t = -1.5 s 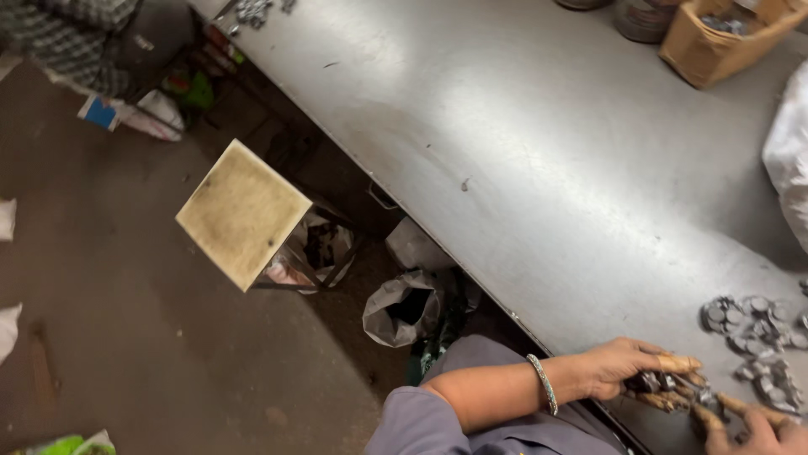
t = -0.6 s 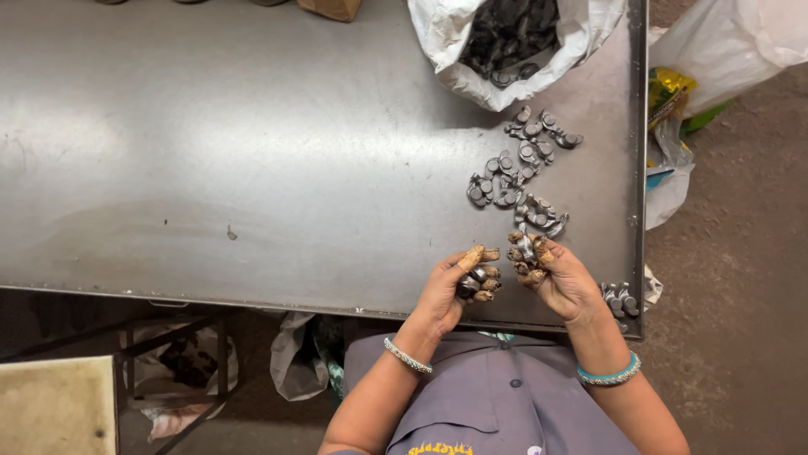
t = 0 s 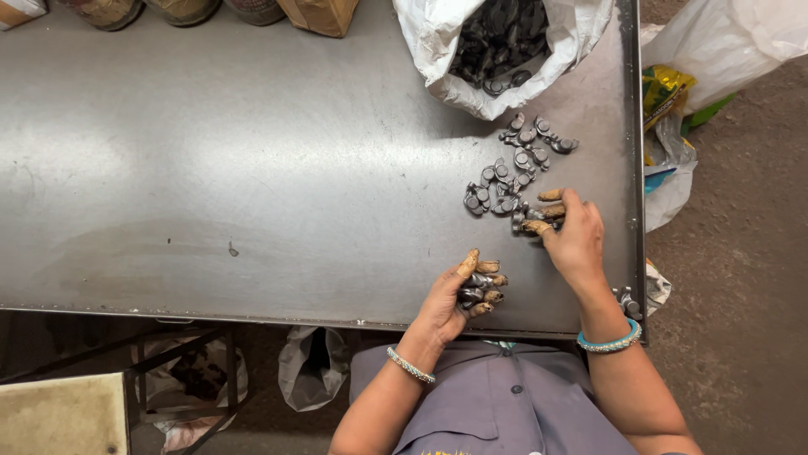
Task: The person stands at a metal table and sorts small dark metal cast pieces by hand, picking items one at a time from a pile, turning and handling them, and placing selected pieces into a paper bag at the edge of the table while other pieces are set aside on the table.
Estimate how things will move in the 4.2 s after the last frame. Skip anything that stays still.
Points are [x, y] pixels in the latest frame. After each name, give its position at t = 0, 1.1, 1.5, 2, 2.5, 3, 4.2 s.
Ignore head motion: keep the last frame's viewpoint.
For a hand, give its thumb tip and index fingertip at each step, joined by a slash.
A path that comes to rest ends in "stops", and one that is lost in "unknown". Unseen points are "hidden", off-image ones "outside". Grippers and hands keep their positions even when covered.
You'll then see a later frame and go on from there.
handful of dark metal castings: [475, 289] [473, 294] [494, 286] [477, 294] [488, 301] [497, 127] hidden
small metal rocker casting: [538, 217] [559, 223] hidden hidden hidden hidden hidden
small metal rocker casting: hidden [535, 230] [536, 230] [551, 225] [538, 266] hidden hidden
left hand: [471, 256]/[493, 266] [473, 261]/[493, 271] [481, 249]/[509, 259] [471, 254]/[492, 266] [487, 260]/[511, 275] [456, 93]/[500, 87] [512, 211]/[520, 213]
right hand: [539, 225]/[549, 198] [567, 221]/[561, 207] [554, 238]/[548, 219] [553, 222]/[557, 206] [549, 254]/[528, 253] [571, 258]/[572, 235] [541, 220]/[537, 196]

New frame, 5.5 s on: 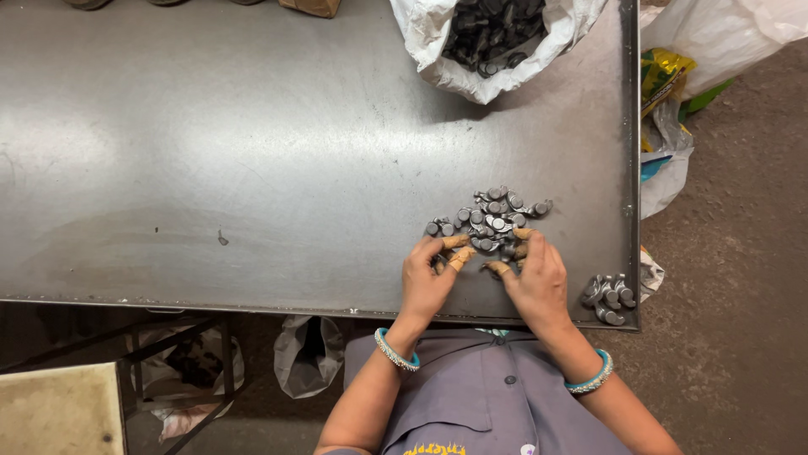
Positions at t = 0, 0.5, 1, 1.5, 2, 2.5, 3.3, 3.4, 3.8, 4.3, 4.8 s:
handful of dark metal castings: hidden hidden hidden [426, 258] [439, 254] [467, 282] [468, 271] [478, 281] [460, 277] [457, 282] [455, 273]
small metal rocker casting: hidden hidden [485, 244] [500, 264] [531, 255] hidden hidden hidden hidden hidden hidden
small metal rocker casting: hidden hidden hidden hidden hidden hidden [521, 258] [505, 265] hidden hidden hidden
left hand: [467, 254]/[460, 239] [472, 259]/[486, 260] [435, 247]/[421, 222] [451, 247]/[435, 224] [458, 242]/[454, 224] [481, 256]/[490, 249] [487, 262]/[489, 249] [479, 250]/[494, 252] [464, 251]/[478, 245] [467, 254]/[479, 249] [447, 237]/[475, 247]
right hand: [494, 262]/[521, 232] [519, 278]/[510, 264] [489, 268]/[484, 239] [503, 270]/[506, 252] [543, 251]/[526, 246] [516, 250]/[516, 223] [535, 269]/[527, 250] [524, 272]/[512, 255] [519, 250]/[502, 225] [534, 265]/[526, 246] [506, 259]/[508, 226]

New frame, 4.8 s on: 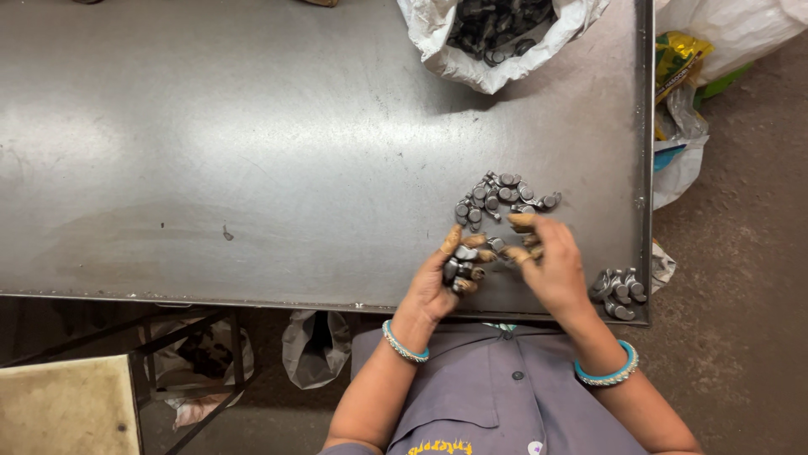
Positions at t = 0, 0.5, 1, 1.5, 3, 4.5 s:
handful of dark metal castings: [461, 267] [452, 260] [488, 244] hidden hidden hidden
small metal rocker casting: [499, 246] [515, 241] hidden hidden hidden hidden
small metal rocker casting: hidden hidden hidden hidden [485, 276] [478, 301]
left hand: [452, 231]/[481, 240] [450, 235]/[468, 233] [489, 213]/[503, 213] [516, 53]/[494, 13] [474, 271]/[478, 263] [464, 228]/[483, 240]
right hand: [513, 253]/[515, 220] [525, 250]/[519, 231] [535, 232]/[531, 206] [529, 237]/[524, 218] [517, 232]/[503, 201] [520, 251]/[517, 227]

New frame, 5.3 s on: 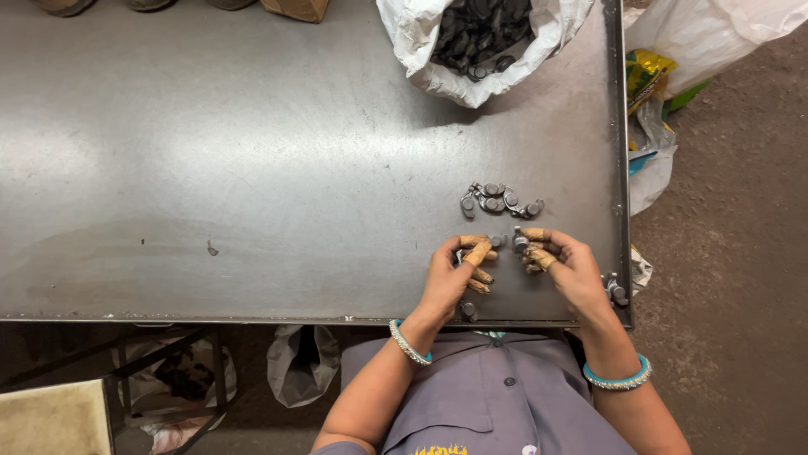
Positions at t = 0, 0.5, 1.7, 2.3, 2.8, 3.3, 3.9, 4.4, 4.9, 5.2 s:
handful of dark metal castings: [461, 259] [435, 259] [465, 230] [461, 245] [458, 260] [446, 249] [457, 271] [468, 267] [470, 275] [474, 277]
small metal rocker casting: [533, 209] [533, 209] [533, 209] [533, 209] [533, 209] [533, 209] [533, 209] [534, 216] [539, 246] [534, 251]
small metal rocker casting: hidden hidden hidden [493, 239] [499, 238] [496, 235] [533, 245] hidden hidden hidden
small metal rocker casting: hidden hidden [500, 243] [526, 250] [512, 268] hidden hidden hidden hidden hidden
left hand: [478, 251]/[486, 241] [433, 226]/[450, 237] [485, 206]/[475, 188] [492, 248]/[488, 228] [485, 247]/[489, 237] [469, 241]/[468, 227] [475, 246]/[485, 240] [465, 226]/[494, 245] [471, 234]/[497, 254] [475, 234]/[504, 249]
right hand: [531, 252]/[520, 232] [496, 250]/[500, 231] [497, 259]/[503, 232] [536, 246]/[519, 240] [520, 266]/[511, 256] [496, 246]/[504, 227] [541, 243]/[521, 237] [530, 228]/[531, 202] [552, 247]/[536, 236] [544, 252]/[524, 242]

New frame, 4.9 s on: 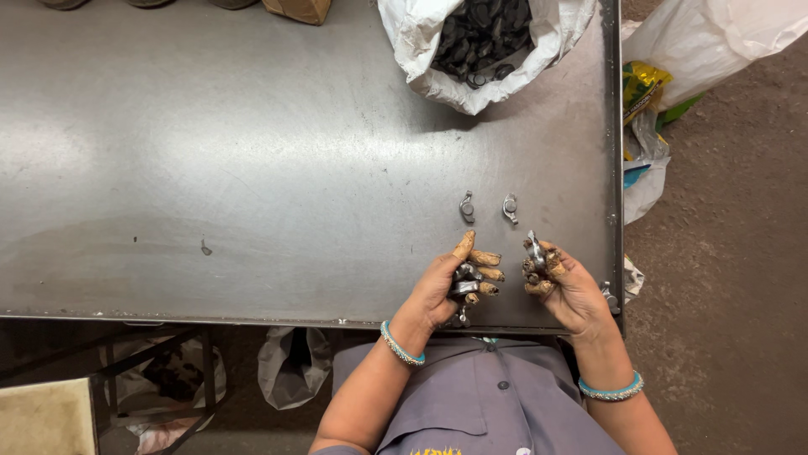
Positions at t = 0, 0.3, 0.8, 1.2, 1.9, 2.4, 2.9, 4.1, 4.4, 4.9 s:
handful of dark metal castings: [465, 281] [469, 283] [456, 269] [458, 255] [445, 264] [450, 269] [480, 269] hidden hidden hidden
small metal rocker casting: [467, 209] [467, 209] [467, 209] [467, 209] [482, 213] [523, 233] hidden hidden hidden hidden
small metal rocker casting: [510, 209] [510, 209] [509, 217] [524, 242] hidden hidden hidden hidden hidden hidden
small metal rocker casting: [462, 315] [462, 315] [462, 315] [462, 315] [462, 315] [462, 315] [462, 315] [462, 311] [449, 288] [425, 288]
left hand: [466, 239]/[492, 260] [471, 240]/[499, 255] [467, 246]/[476, 233] [467, 242]/[472, 221] [436, 228]/[455, 244] [446, 231]/[463, 246] [488, 239]/[495, 240] [459, 337]/[476, 296] [459, 323]/[457, 302] [441, 290]/[433, 284]
right hand: [547, 254]/[531, 243] [539, 259]/[519, 248] [520, 221]/[510, 192] [533, 249]/[532, 231] [470, 226]/[486, 203] [529, 230]/[511, 224] [510, 254]/[516, 236] [613, 301]/[627, 281] [571, 322]/[600, 298] [578, 288]/[600, 270]

